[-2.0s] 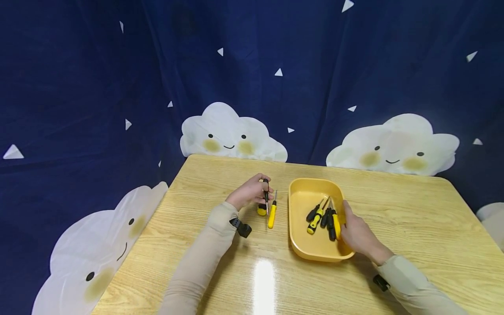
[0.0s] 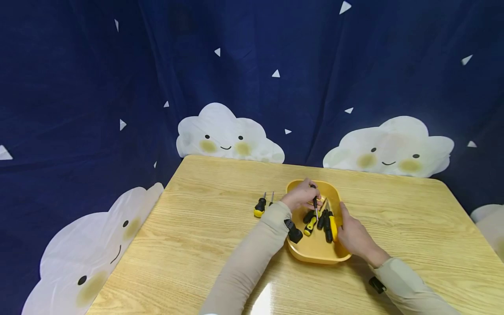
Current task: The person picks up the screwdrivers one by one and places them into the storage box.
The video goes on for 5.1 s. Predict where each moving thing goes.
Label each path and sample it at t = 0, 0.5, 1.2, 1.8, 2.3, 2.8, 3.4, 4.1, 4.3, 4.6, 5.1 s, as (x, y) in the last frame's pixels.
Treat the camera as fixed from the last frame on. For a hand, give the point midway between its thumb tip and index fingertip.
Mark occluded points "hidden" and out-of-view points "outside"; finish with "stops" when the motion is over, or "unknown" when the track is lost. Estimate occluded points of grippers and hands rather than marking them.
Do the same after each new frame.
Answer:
thin black-handled screwdriver: (315, 202) (320, 211) (322, 217) stops
left hand: (321, 192) (326, 201) (328, 205) (330, 207) (329, 204) (327, 189) (306, 171) (272, 180) (268, 187) (265, 194) (265, 200)

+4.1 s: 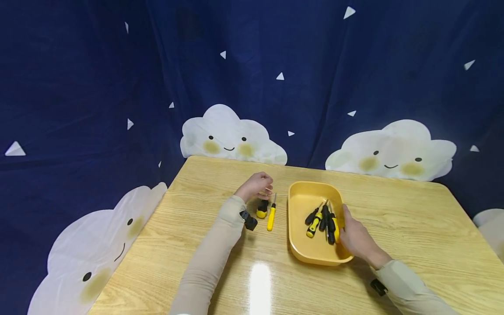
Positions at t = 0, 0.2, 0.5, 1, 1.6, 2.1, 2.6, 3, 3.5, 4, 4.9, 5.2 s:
stubby black and yellow screwdriver: (263, 207) (263, 207) (263, 207) (263, 207) (263, 210) (263, 209) (266, 202) (271, 197) (278, 193) (292, 192) (316, 200) (319, 205)
left hand: (275, 181) (271, 187) (267, 195) (268, 201) (270, 205) (268, 204) (270, 196) (275, 190) (284, 187) (300, 186) (323, 196) (326, 199)

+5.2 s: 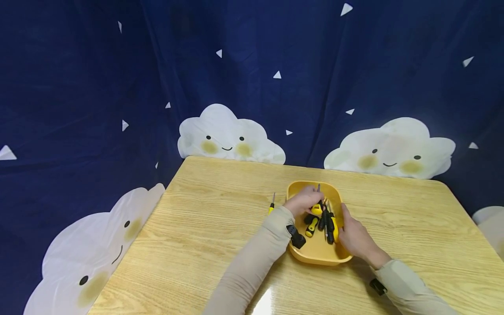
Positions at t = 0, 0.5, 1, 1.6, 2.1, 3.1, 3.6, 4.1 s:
stubby black and yellow screwdriver: (317, 205) (313, 207) (310, 209) (307, 211) stops
left hand: (325, 198) (318, 200) (314, 195) (313, 199) (314, 197) (316, 184) (298, 174) (278, 187)

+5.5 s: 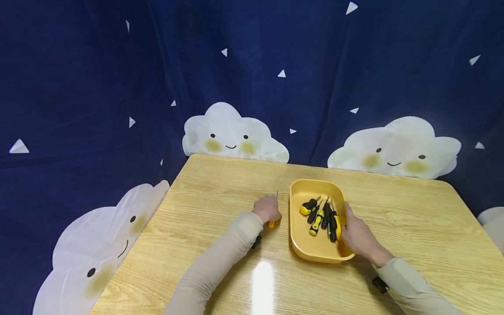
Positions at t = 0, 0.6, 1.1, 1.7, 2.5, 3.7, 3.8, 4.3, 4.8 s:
slim yellow-handled screwdriver: (273, 214) (274, 212) (274, 201) (279, 189) (305, 187) (324, 202) (325, 203) (324, 209) (322, 211)
left hand: (278, 213) (278, 211) (277, 202) (284, 187) (309, 182) (330, 199) (332, 203) (332, 208) (327, 201)

